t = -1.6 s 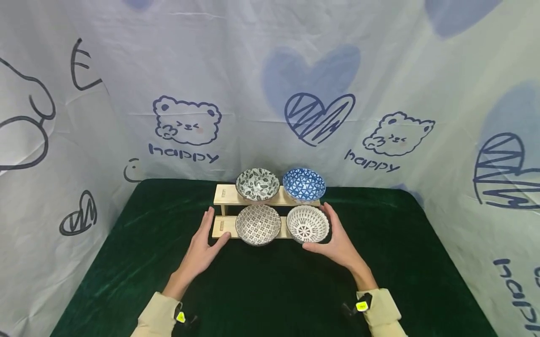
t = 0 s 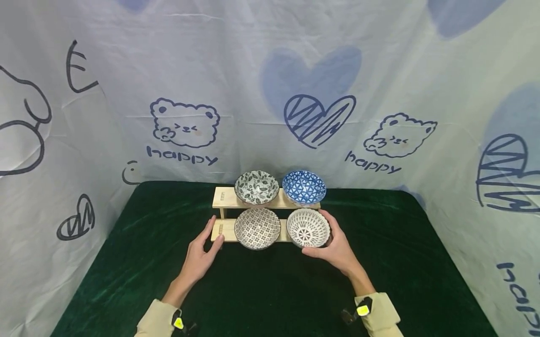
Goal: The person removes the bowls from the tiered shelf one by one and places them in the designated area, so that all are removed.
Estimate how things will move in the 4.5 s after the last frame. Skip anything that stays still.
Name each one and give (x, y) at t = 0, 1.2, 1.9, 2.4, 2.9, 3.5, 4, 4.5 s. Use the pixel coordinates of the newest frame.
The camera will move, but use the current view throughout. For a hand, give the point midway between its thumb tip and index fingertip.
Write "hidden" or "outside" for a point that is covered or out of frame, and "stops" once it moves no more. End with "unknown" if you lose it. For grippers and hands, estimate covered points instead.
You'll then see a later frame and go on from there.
white bowl with radial pattern: (308, 228) (308, 228) (323, 228) (342, 223) (346, 219) (343, 212) (340, 205) (340, 207)
right hand: (307, 224) (307, 224) (321, 225) (339, 218) (345, 218) (341, 210) (338, 204) (339, 206)

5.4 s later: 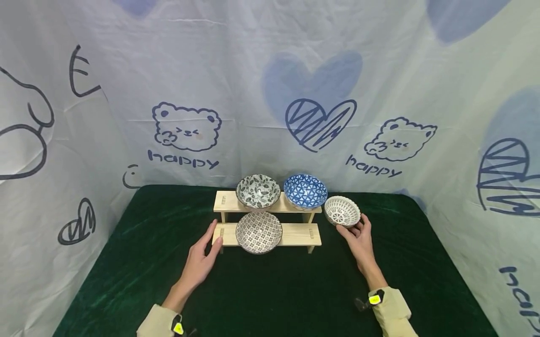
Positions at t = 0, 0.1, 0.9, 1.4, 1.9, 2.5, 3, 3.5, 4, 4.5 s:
right hand: (345, 216) (345, 219) (329, 229) (310, 231) (287, 230) (268, 228) (263, 227) (263, 227) (263, 228) (265, 230)

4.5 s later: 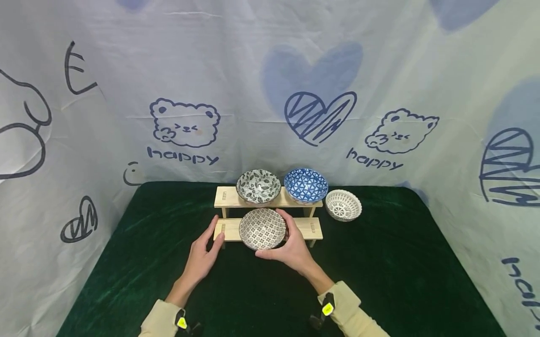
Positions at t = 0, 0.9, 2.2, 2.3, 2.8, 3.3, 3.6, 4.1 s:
brown lattice-patterned bowl: (262, 229) (277, 231) (305, 231) (308, 231) (326, 228) (342, 220) (349, 214) (360, 202)
right hand: (266, 226) (280, 228) (307, 229) (309, 228) (325, 225) (341, 220) (348, 214) (358, 202)

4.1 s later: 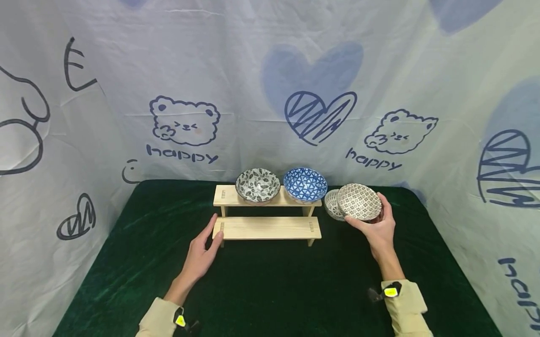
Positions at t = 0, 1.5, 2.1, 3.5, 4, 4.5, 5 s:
brown lattice-patterned bowl: (359, 202) (380, 202) stops
right hand: (357, 202) (376, 203) (379, 207) (380, 193) (347, 195) (328, 194) (313, 188)

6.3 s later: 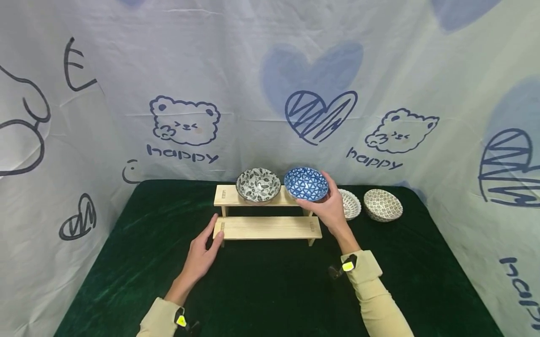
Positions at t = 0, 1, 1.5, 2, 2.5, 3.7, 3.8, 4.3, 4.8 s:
blue patterned bowl: (306, 184) (319, 190) (332, 195) (339, 205) (349, 217) (352, 241) stops
right hand: (307, 184) (320, 190) (332, 195) (340, 204) (348, 215) (350, 237) (350, 237) (351, 238) (356, 226)

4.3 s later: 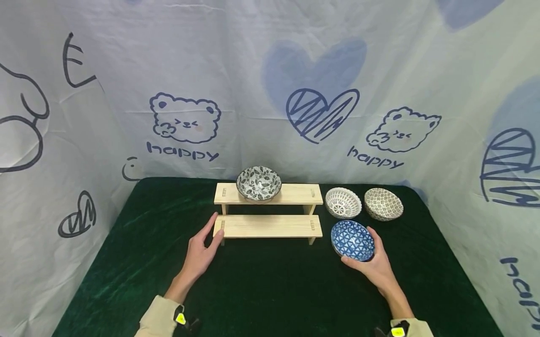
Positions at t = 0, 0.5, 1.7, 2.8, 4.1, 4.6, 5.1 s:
dark green floral bowl: (259, 183) (259, 183) (259, 183) (259, 183) (259, 185) (273, 186) (286, 188)
right hand: (351, 237) (356, 225) (301, 199) (270, 186) (263, 186) (278, 187) (290, 188)

